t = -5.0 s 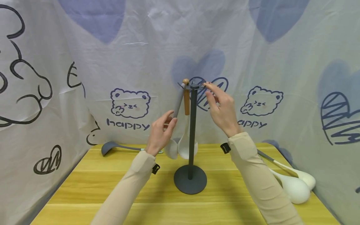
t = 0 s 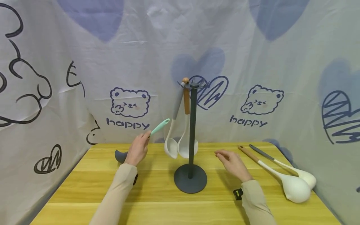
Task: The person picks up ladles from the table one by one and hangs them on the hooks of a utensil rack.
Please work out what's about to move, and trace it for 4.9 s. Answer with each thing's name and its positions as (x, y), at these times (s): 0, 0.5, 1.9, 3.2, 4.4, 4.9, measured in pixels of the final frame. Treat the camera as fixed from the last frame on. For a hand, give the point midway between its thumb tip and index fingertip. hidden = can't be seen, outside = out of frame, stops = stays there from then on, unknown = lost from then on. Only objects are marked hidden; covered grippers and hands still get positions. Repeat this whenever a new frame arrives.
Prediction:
dark ladle with mint handle: (142, 140) (145, 137) (157, 128) (163, 124) (168, 120) (169, 120)
left hand: (152, 134) (154, 128) (161, 119) (166, 117) (171, 114) (172, 114)
right hand: (212, 151) (207, 151) (200, 118) (202, 82) stops

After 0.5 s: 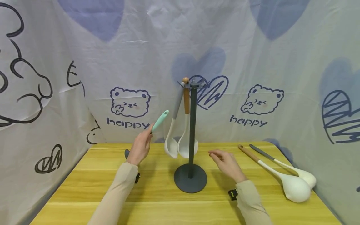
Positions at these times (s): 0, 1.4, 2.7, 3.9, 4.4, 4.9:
dark ladle with mint handle: (145, 137) (158, 127) (163, 124) (169, 120) (169, 120) (172, 122)
left hand: (154, 128) (161, 119) (166, 117) (171, 114) (172, 114) (175, 116)
right hand: (207, 150) (200, 118) (202, 82) stops

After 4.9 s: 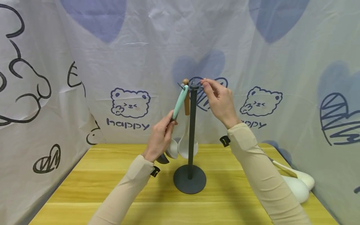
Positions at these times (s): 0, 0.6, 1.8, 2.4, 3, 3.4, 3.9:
left hand: (175, 117) (177, 121) (178, 123) (177, 125) (172, 130) (168, 133) (163, 136)
right hand: (200, 84) (200, 84) (200, 84) (200, 84) (206, 87) (206, 105) (210, 128)

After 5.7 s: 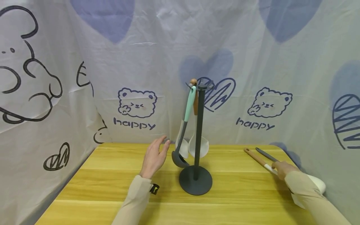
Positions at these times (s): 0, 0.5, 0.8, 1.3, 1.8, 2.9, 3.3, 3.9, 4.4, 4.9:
white ladle with wooden handle: hidden hidden hidden (261, 163) (251, 154) (237, 137) (234, 130) (227, 121) (225, 121) (224, 122)
left hand: (168, 137) (168, 137) (167, 136) (168, 131) (173, 122) (182, 95) (189, 83) (196, 80) stops

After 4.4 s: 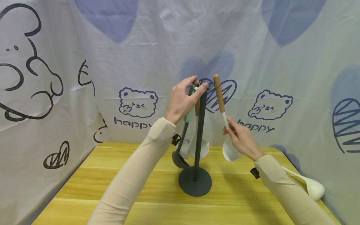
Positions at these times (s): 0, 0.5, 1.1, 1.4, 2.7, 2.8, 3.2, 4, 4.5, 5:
white ladle with wooden handle: (226, 122) (225, 124) (224, 124) (222, 125) (213, 123) stops
left hand: (200, 83) (199, 84) (199, 84) (199, 83) (199, 84) (199, 84) (199, 84) (193, 86) (186, 94) (178, 112)
right hand: (221, 121) (221, 122) (220, 124) (218, 125) (209, 126) (209, 126) (208, 127) (211, 127) (215, 132) (225, 138)

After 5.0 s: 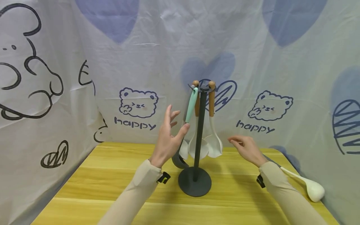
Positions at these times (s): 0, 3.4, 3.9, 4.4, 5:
cream ladle with grey handle: (290, 173) hidden hidden (282, 165) (273, 161)
left hand: (178, 113) (165, 139) (164, 138) (164, 134) (168, 118)

